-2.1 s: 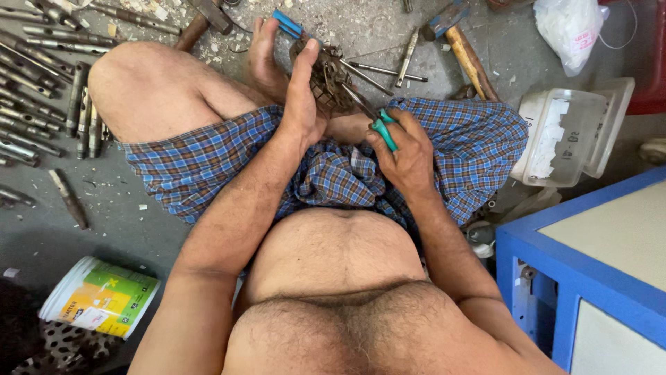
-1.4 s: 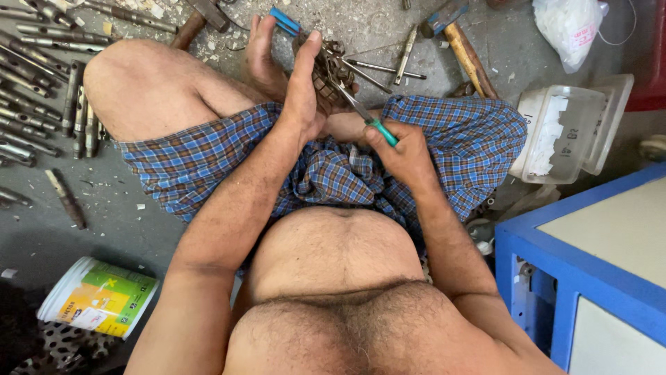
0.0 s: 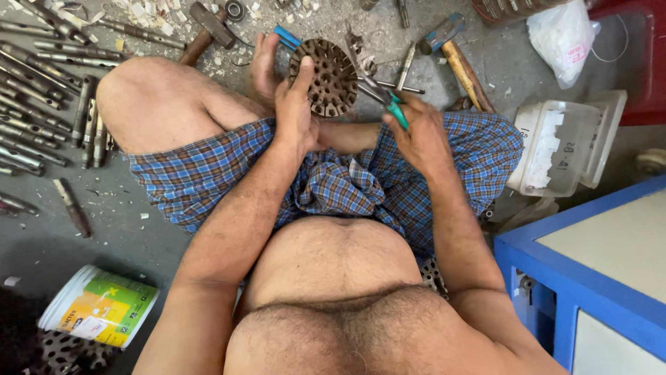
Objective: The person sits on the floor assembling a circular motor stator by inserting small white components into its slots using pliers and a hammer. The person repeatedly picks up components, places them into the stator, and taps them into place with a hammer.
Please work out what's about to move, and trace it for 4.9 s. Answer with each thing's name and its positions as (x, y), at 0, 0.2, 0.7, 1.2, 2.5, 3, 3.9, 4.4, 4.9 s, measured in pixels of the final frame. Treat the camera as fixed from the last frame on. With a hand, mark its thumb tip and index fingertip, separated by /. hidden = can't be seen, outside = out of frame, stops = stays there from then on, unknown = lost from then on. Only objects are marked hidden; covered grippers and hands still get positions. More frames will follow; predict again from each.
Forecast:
round slotted metal stator: (323, 78) (318, 69) (311, 59) (294, 62) (342, 53) (354, 62) (361, 67) (306, 48) (303, 60)
teal-handled pliers: (387, 100) (389, 102) (408, 87) (411, 47) (411, 47) (411, 47) (411, 47) (399, 56) (375, 37)
left hand: (304, 58)/(271, 37) (303, 58)/(277, 38) (305, 50)/(277, 28) (278, 62)/(257, 46) (324, 34)/(329, 32) (338, 48)/(345, 43) (358, 75)/(348, 60) (282, 27)/(280, 25) (291, 39)/(271, 17)
right hand: (384, 116)/(391, 107) (400, 124)/(404, 105) (416, 112)/(423, 96) (354, 95)/(353, 74) (401, 59)/(409, 33) (388, 62)/(386, 49) (381, 78)/(383, 59) (382, 83)/(404, 57) (351, 90)/(347, 58)

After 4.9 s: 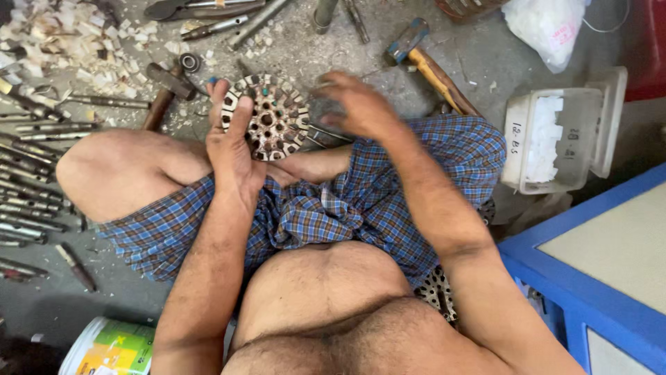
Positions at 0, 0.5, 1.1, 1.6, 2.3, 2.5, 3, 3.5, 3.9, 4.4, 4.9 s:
round slotted metal stator: (265, 117) (284, 117) (299, 119) (318, 92) (337, 83) (337, 83) (336, 81) (337, 78) (335, 82) (337, 83) (336, 64)
teal-handled pliers: (330, 77) (264, 70) stops
blue-headed hammer with wooden handle: (431, 69) (416, 66) (401, 81) (387, 50) stops
small hammer with reddish-brown handle: (439, 109) (439, 109) (439, 109) (439, 109) (468, 82) (481, 60) (385, 61) (394, 41) (386, 66) (386, 67) (386, 50)
clear plastic box of white inserts: (553, 141) (553, 141) (553, 141) (553, 141) (553, 141) (568, 104) (529, 99) stops
left hand: (246, 105)/(229, 84) (274, 105)/(224, 79) (286, 104)/(265, 83) (316, 70)/(312, 67) (335, 69)/(327, 59) (333, 67)/(326, 58) (334, 69)/(325, 58) (333, 67)/(325, 57) (333, 66)/(323, 55) (335, 65)/(327, 59) (326, 52)/(305, 43)
right hand: (327, 125)/(316, 96) (414, 85)/(414, 56) (396, 86)/(395, 57) (465, 120)/(455, 110) (479, 110)/(484, 89) (489, 85)/(490, 63) (391, 93)/(390, 59) (409, 69)/(403, 53) (391, 92)/(383, 59) (389, 90)/(381, 55) (411, 72)/(415, 46)

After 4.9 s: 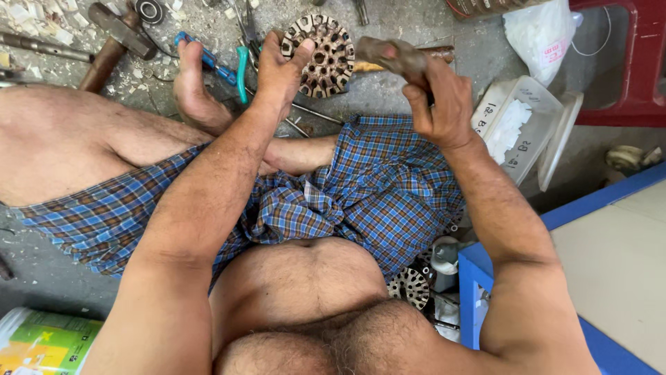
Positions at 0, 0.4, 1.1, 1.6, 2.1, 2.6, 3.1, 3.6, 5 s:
small hammer with reddish-brown handle: (411, 67) (388, 78) (405, 61) (404, 64) (395, 67) (390, 72) (389, 69) (408, 72) (392, 70)
left hand: (310, 41)/(286, 27) (311, 47)/(297, 34) (318, 44)/(284, 25) (314, 45)/(296, 27) (311, 44)/(297, 29) (314, 39)/(296, 20) (316, 45)/(303, 30) stops
right hand: (403, 80)/(411, 53) (384, 94)/(385, 59) (394, 76)/(402, 42) (396, 75)/(404, 59) (390, 80)/(393, 59) (389, 85)/(395, 58) (381, 80)/(391, 58) (398, 83)/(409, 56) (387, 83)/(399, 62)

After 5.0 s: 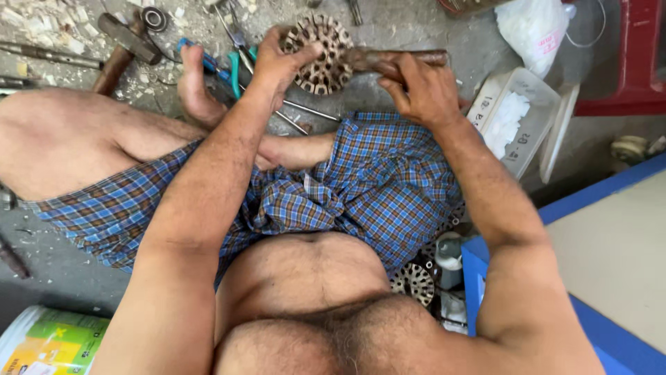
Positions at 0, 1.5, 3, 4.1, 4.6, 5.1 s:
round slotted metal stator: (317, 55) (320, 50) (322, 42) (326, 47) (326, 42) (330, 39)
left hand: (315, 51)/(297, 33) (313, 38)/(303, 27) (317, 45)/(302, 31) (318, 45)/(308, 42) stops

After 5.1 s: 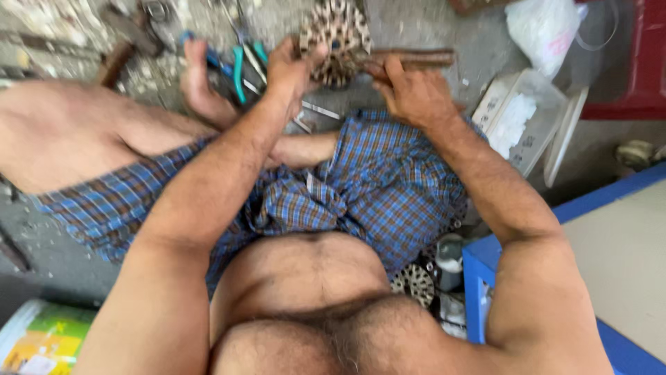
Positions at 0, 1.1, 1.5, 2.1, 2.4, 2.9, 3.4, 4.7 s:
round slotted metal stator: (335, 43) (331, 47) (332, 48) (322, 66) (296, 79) (310, 76) (309, 84) (282, 87)
blue-headed hammer with wooden handle: (395, 58) (395, 58) (395, 58) (395, 58) (395, 58) (380, 79) (371, 69) (371, 69)
small hammer with reddish-brown handle: (385, 73) (392, 72) (430, 48) (444, 59) (425, 37) stops
steel motor shaft: (359, 5) (359, 5) (359, 5) (359, 5) (359, 5) (359, 5) outside (140, 143)
left hand: (322, 51)/(315, 46) (314, 45)/(305, 45) (317, 46)/(307, 45) (318, 80)/(302, 66) (293, 67)/(283, 58) (307, 56)/(298, 55) (288, 35)/(292, 50) (278, 24)/(308, 66)
right hand: (380, 86)/(394, 72) (386, 83)/(402, 76) (419, 56)/(440, 47) (395, 64)/(389, 55) (398, 71)/(389, 52) (400, 98)/(398, 73) outside (334, 107)/(343, 84)

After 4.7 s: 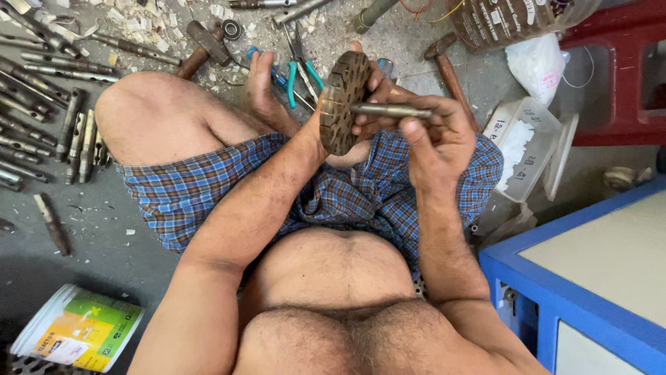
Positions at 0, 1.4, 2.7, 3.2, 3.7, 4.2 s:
round slotted metal stator: (343, 102) (351, 110) (378, 77) (326, 46) hidden hidden
steel motor shaft: (393, 110) (318, 115) (297, 89) (279, 73) hidden hidden
left hand: (348, 50)/(372, 87) (362, 72)/(378, 92) (337, 67)/(358, 82) (317, 43)/(312, 51) (317, 60)/(319, 67) (323, 66)/(327, 69)
right hand: (403, 122)/(411, 104) (362, 127)/(370, 109) (374, 94)/(386, 87) (378, 72)/(396, 73) outside outside

